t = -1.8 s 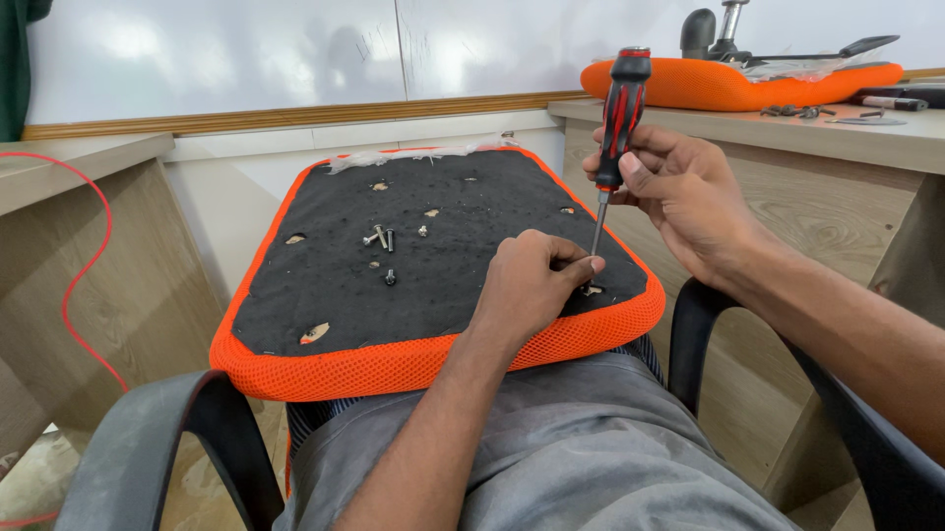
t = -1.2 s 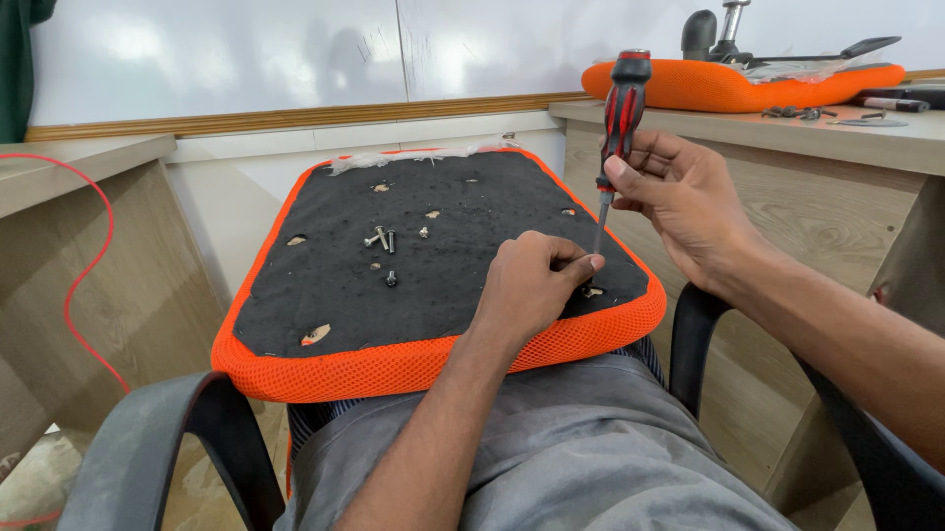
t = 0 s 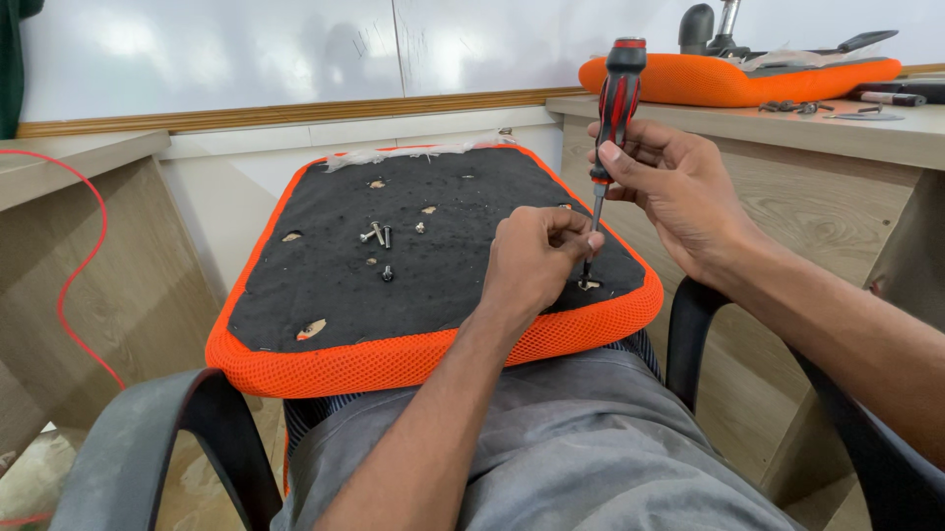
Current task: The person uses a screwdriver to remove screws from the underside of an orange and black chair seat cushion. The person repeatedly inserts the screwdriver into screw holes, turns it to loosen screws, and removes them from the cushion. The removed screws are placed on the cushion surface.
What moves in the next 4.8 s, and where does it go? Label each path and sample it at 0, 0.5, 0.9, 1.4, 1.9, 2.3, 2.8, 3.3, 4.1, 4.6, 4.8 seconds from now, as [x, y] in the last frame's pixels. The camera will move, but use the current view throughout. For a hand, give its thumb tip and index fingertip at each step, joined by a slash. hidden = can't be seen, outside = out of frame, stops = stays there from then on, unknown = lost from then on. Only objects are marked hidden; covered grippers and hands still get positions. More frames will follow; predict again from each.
left hand: [597, 239]/[591, 237] [603, 225]/[610, 226] [608, 231]/[604, 232] [607, 232]/[603, 229] [607, 233]/[596, 225] [606, 229]/[602, 226] [601, 229]/[602, 233] [607, 238]/[592, 229] [606, 228]/[600, 226] [605, 229]/[601, 223] [603, 227]/[606, 220]
right hand: [609, 150]/[593, 134] [605, 155]/[593, 141] [602, 160]/[601, 150] [606, 159]/[596, 142] [599, 165]/[591, 156] [604, 167]/[591, 162] [604, 166]/[594, 151] [601, 159]/[591, 146] [611, 153]/[597, 137] [602, 156]/[595, 126] [608, 147]/[587, 131]

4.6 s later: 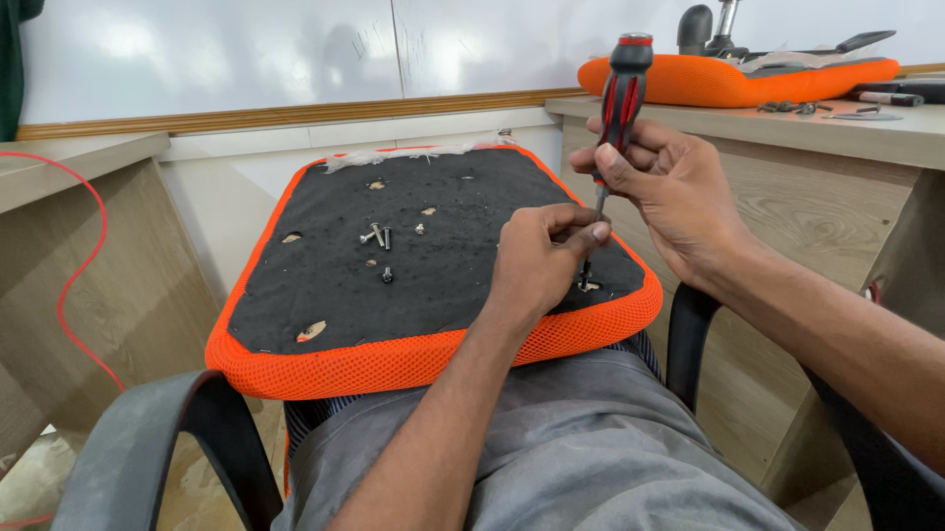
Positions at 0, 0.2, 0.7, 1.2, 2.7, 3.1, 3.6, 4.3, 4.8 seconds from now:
right hand: [603, 157]/[596, 127] [608, 148]/[588, 132] [604, 155]/[590, 137] [608, 145]/[584, 131] [626, 137]/[597, 140] [620, 143]/[595, 141] [602, 160]/[594, 133] [608, 157]/[594, 136] [594, 160]/[591, 138]

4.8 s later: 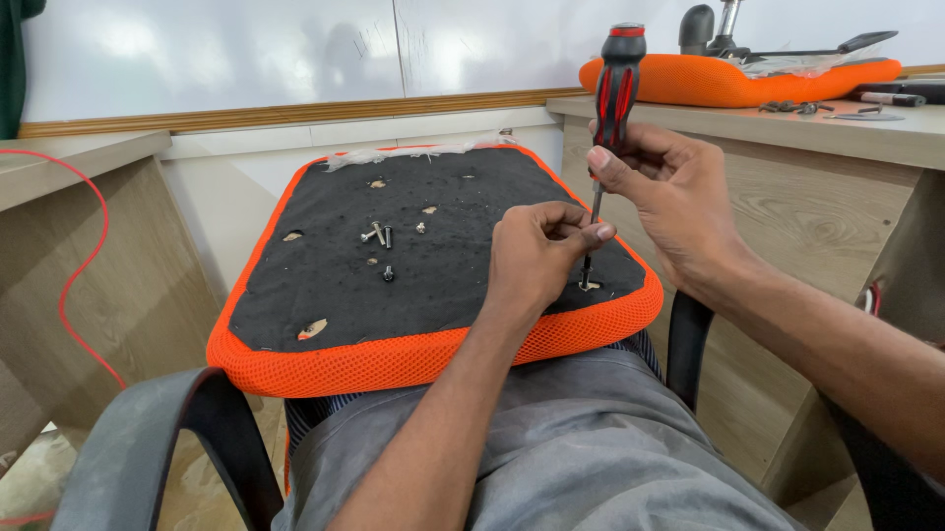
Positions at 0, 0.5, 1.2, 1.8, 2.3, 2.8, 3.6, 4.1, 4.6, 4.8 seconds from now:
right hand: [594, 158]/[591, 136] [597, 161]/[592, 133] [610, 149]/[590, 124] [598, 155]/[593, 131] [603, 160]/[606, 123] [603, 154]/[592, 131] [605, 153]/[594, 130] [610, 149]/[591, 128] [602, 156]/[586, 123] [603, 155]/[588, 119]

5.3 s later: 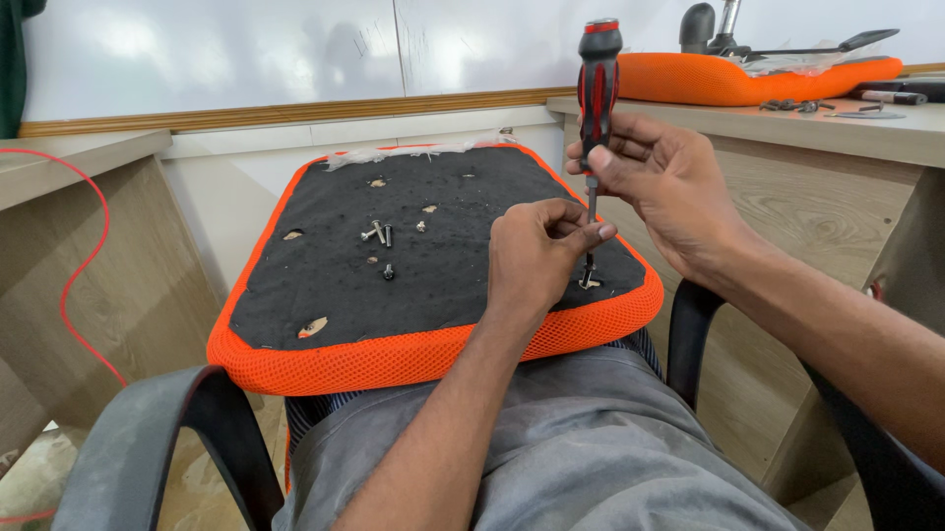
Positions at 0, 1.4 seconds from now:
red and black screwdriver: [595, 125] [604, 213]
left hand: [612, 231]/[594, 231] [428, 266]/[419, 259]
right hand: [599, 159]/[586, 129] [601, 202]/[594, 215]

